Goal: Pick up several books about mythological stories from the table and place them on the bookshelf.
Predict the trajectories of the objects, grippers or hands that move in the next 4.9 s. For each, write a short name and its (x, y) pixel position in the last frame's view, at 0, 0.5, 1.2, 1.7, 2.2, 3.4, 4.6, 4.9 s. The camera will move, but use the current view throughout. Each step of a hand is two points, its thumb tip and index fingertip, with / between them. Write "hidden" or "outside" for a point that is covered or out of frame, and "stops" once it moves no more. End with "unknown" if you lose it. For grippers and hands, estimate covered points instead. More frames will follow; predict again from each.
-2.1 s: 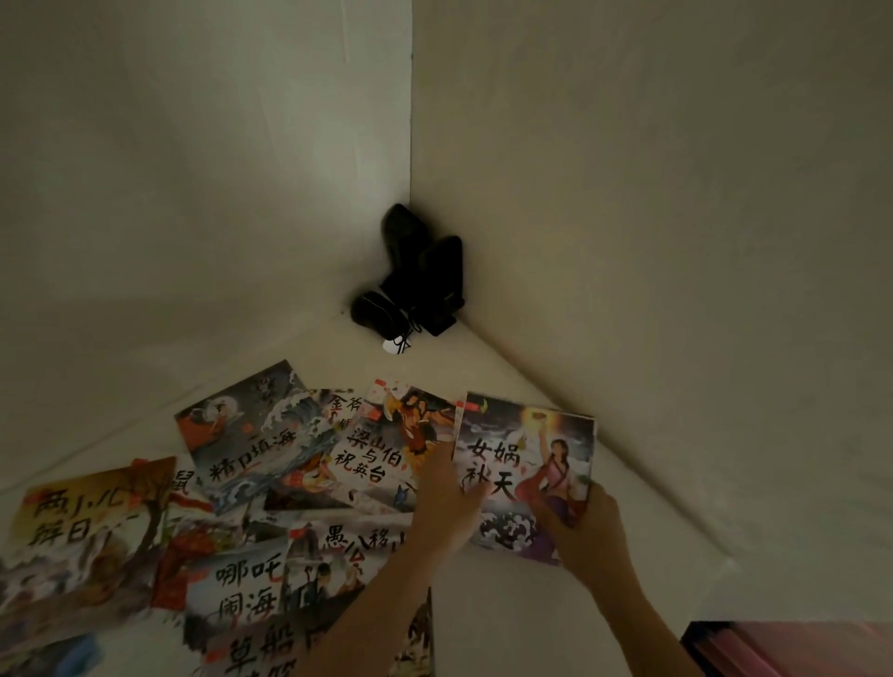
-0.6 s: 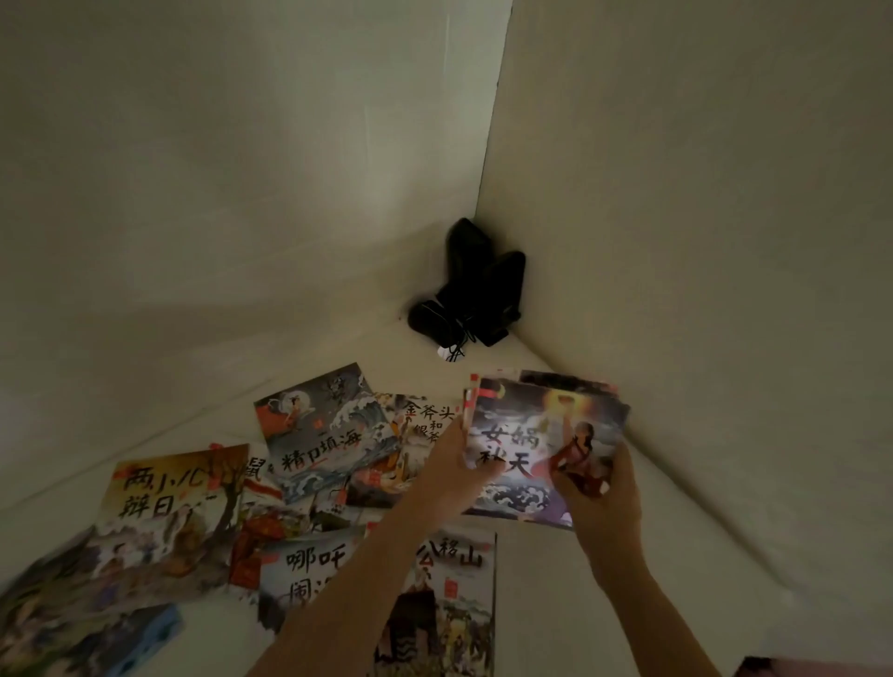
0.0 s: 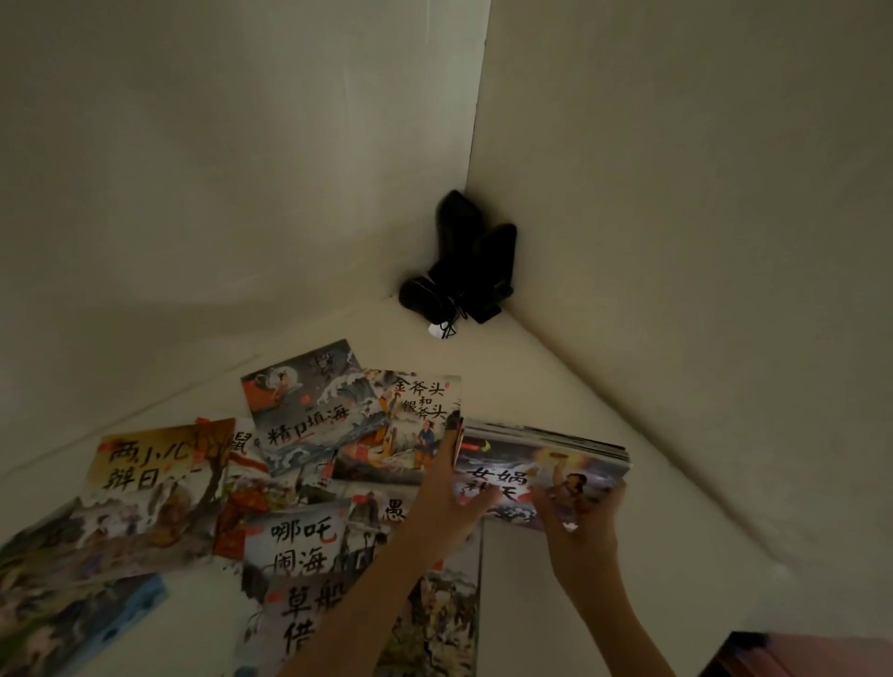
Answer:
stack of myth picture books with Nüwa cover: (541, 475) (488, 425) outside outside stops
bunch of thin illustrated storybooks: (230, 468) (230, 468) (230, 468) (230, 468) (229, 484) (308, 471) (253, 514) (256, 518)
pair of picture books (草船借箭, 愚公移山): (391, 614) (391, 614) (391, 614) (391, 614) (391, 614) (391, 614) (373, 651) (405, 639)
left hand: (504, 484)/(459, 413) (429, 447)/(410, 406) outside outside (91, 523)/outside (196, 472)/(175, 444) (207, 510)/(175, 494) (203, 516)/(188, 505)
right hand: (533, 497)/(579, 468) (503, 453)/(537, 436) outside outside/(10, 577) (339, 432)/(375, 418) (406, 468)/(475, 439) (367, 609)/(490, 538) (381, 634)/(488, 561)

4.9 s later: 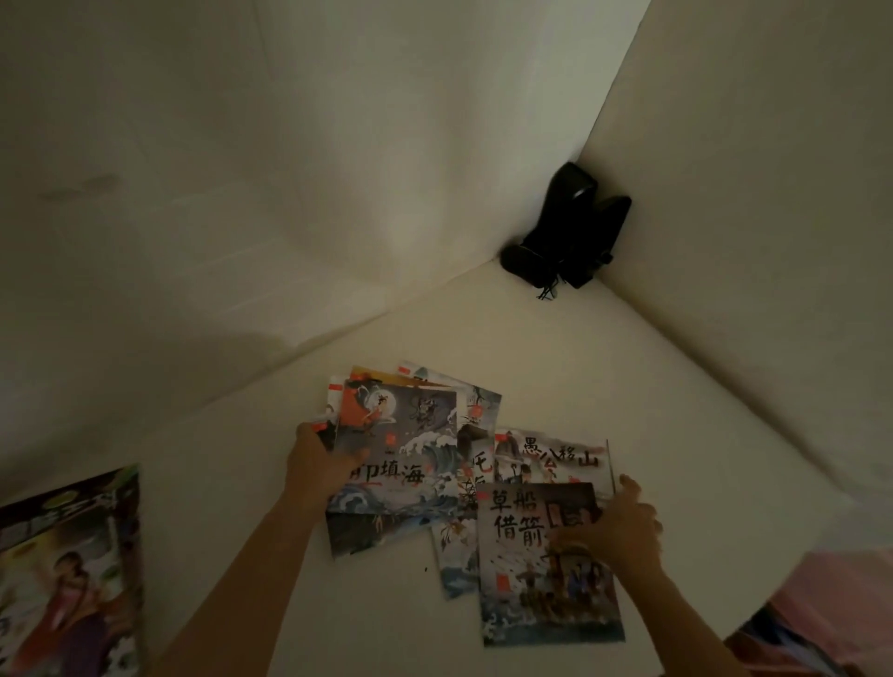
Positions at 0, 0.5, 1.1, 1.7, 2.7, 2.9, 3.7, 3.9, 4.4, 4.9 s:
bunch of thin illustrated storybooks: (396, 454) (389, 457) (376, 463) (362, 467) (444, 380) (443, 422) (439, 410) (313, 444) outside outside
Nezha picture book (哪吒闹海): (463, 516) (463, 516) (483, 507) (485, 448) (461, 392) (457, 399) (443, 424) (329, 437) (32, 652) (60, 639)
pair of picture books (草船借箭, 愚公移山): (550, 547) (580, 493) (389, 466) (370, 460) hidden hidden hidden hidden hidden hidden
left hand: (371, 447)/(340, 441) (359, 448)/(338, 436) (356, 459)/(335, 443) (335, 436)/(326, 440) (401, 402)/(373, 351) (431, 443)/(388, 373) (398, 419)/(386, 403) (277, 420)/(246, 409) outside (17, 628)/outside
right hand: (545, 539)/(618, 486) (604, 466)/(604, 447) (481, 509)/(548, 453) (505, 445)/(518, 430) (470, 413)/(507, 370) (456, 441)/(486, 406) (459, 435)/(482, 394) (350, 440)/(377, 407) (31, 628)/(103, 548) (87, 607)/(126, 564)

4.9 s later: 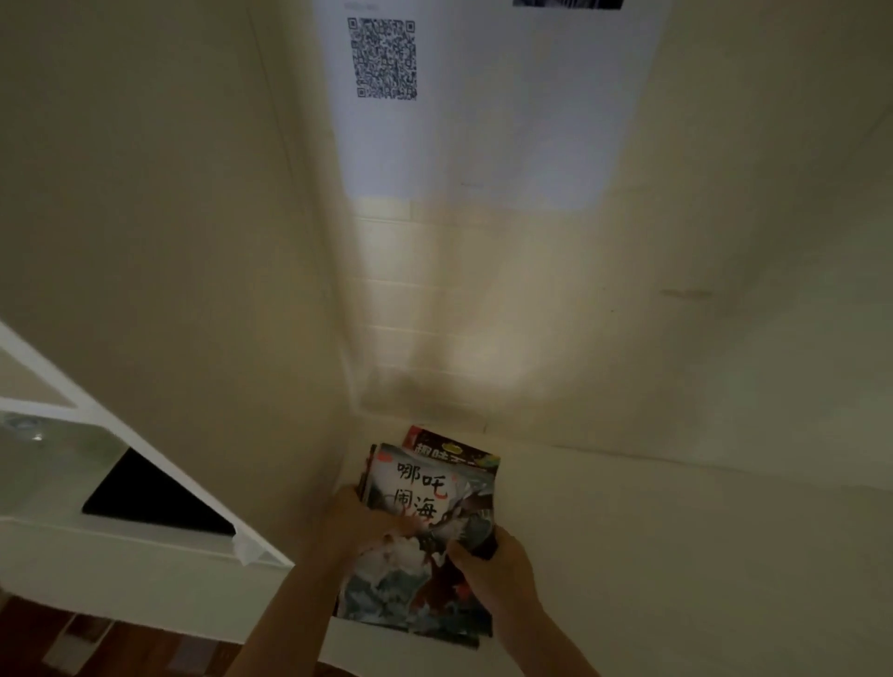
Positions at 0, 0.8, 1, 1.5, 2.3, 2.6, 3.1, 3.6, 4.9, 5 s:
bunch of thin illustrated storybooks: (421, 544) (692, 559) (698, 555) (691, 565) (678, 561) (686, 554) hidden hidden hidden hidden
Nezha picture book (哪吒闹海): (421, 544) (671, 583) (681, 585) (672, 601) (665, 592) (678, 572) hidden hidden hidden hidden
left hand: (428, 522)/(395, 509) (652, 577)/(599, 486) (650, 500)/(630, 489) (615, 493)/(626, 489) (619, 572)/(604, 505) (632, 557)/(605, 494) unknown
right hand: (446, 538)/(465, 525) (706, 571)/(733, 554) (774, 544)/(742, 533) (756, 557)/(735, 551) (668, 600)/(727, 554) (688, 587)/(739, 532) unknown

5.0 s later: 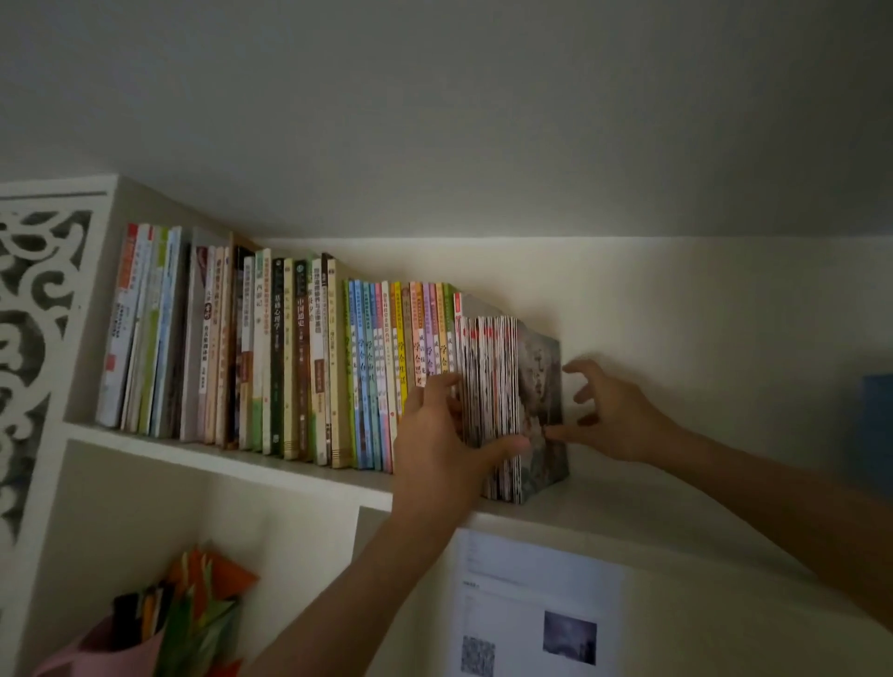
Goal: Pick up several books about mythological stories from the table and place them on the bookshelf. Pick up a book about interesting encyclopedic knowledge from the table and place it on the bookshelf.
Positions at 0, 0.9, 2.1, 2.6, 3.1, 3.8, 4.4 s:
bunch of thin illustrated storybooks: (511, 409) (510, 410) (519, 434) (519, 434) (519, 434) (519, 434) (522, 409)
purple cartoon encyclopedia book: outside outside outside outside outside (619, 555) (329, 379)
left hand: (531, 441)/(464, 365) (499, 462)/(470, 352) outside outside outside (519, 555)/(527, 501) (293, 330)/(299, 316)
right hand: (540, 437)/(561, 369) (498, 426)/(509, 323) outside outside outside (721, 596)/(706, 530) (454, 364)/(482, 303)

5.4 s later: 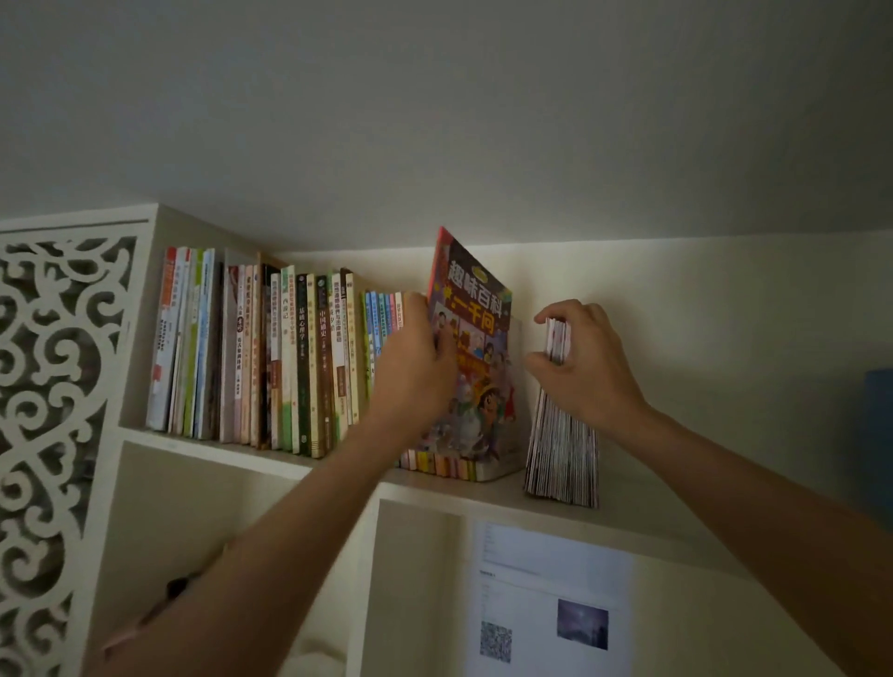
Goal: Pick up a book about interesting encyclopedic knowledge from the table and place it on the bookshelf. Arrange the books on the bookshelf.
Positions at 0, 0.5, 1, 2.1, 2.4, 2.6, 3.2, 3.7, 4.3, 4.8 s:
bunch of thin illustrated storybooks: (562, 419) (556, 422) (523, 417) (537, 418) (521, 414) (521, 413) (524, 413) (521, 413) (523, 414) (532, 421)
purple cartoon encyclopedia book: (467, 356) (436, 379) (380, 370) (469, 381) (461, 387) (467, 386) (463, 394) stops
left hand: (445, 320)/(441, 314) (408, 351)/(406, 347) (342, 348)/(341, 343) (467, 379)/(427, 348) (471, 431)/(452, 336) (480, 431)/(460, 339) (507, 463)/(470, 344) (511, 458)/(484, 341) (442, 434)/(403, 330) (407, 443)/(390, 340)
right hand: (534, 354)/(538, 318) (509, 353)/(522, 323) (459, 353)/(462, 294) (488, 347)/(502, 292) (466, 375)/(522, 291) (475, 421)/(508, 352) (504, 462)/(517, 367) (482, 378)/(491, 331) (452, 365)/(471, 292) (433, 351)/(437, 306)

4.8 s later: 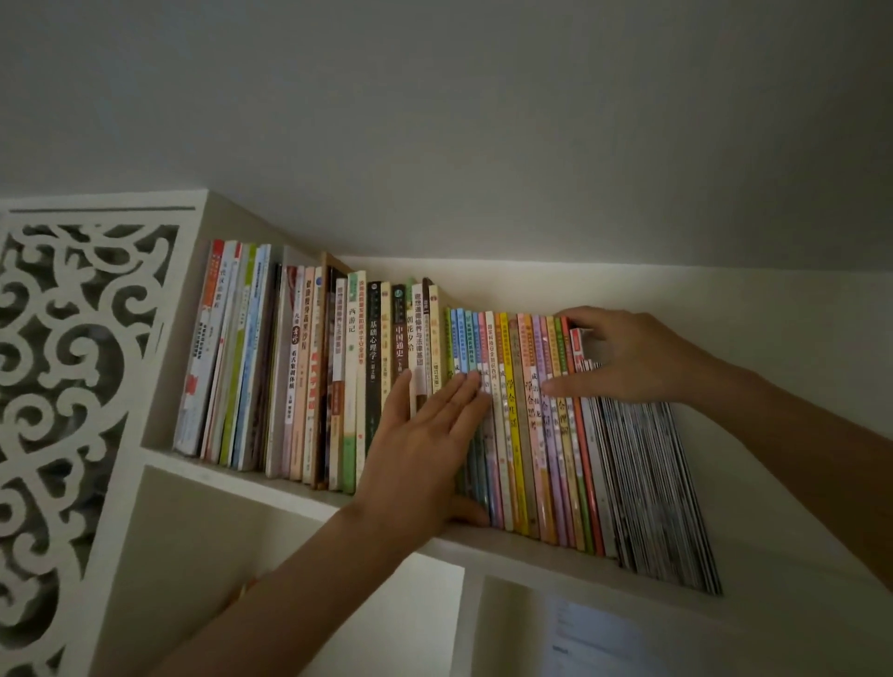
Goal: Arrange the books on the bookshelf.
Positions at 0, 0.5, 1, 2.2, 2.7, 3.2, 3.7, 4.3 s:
left hand: (504, 497)/(490, 368) (487, 457)/(502, 351) (448, 445)/(461, 406) (417, 326)/(392, 243) (377, 346)/(381, 275) (397, 444)/(387, 353) (425, 304)/(411, 259) (453, 300)/(434, 269)
right hand: (541, 386)/(538, 330) (510, 388)/(517, 337) (461, 343)/(474, 313) (416, 358)/(421, 299) (419, 361)/(429, 295) (412, 338)/(414, 280) (416, 339)/(424, 274) (423, 347)/(431, 290)

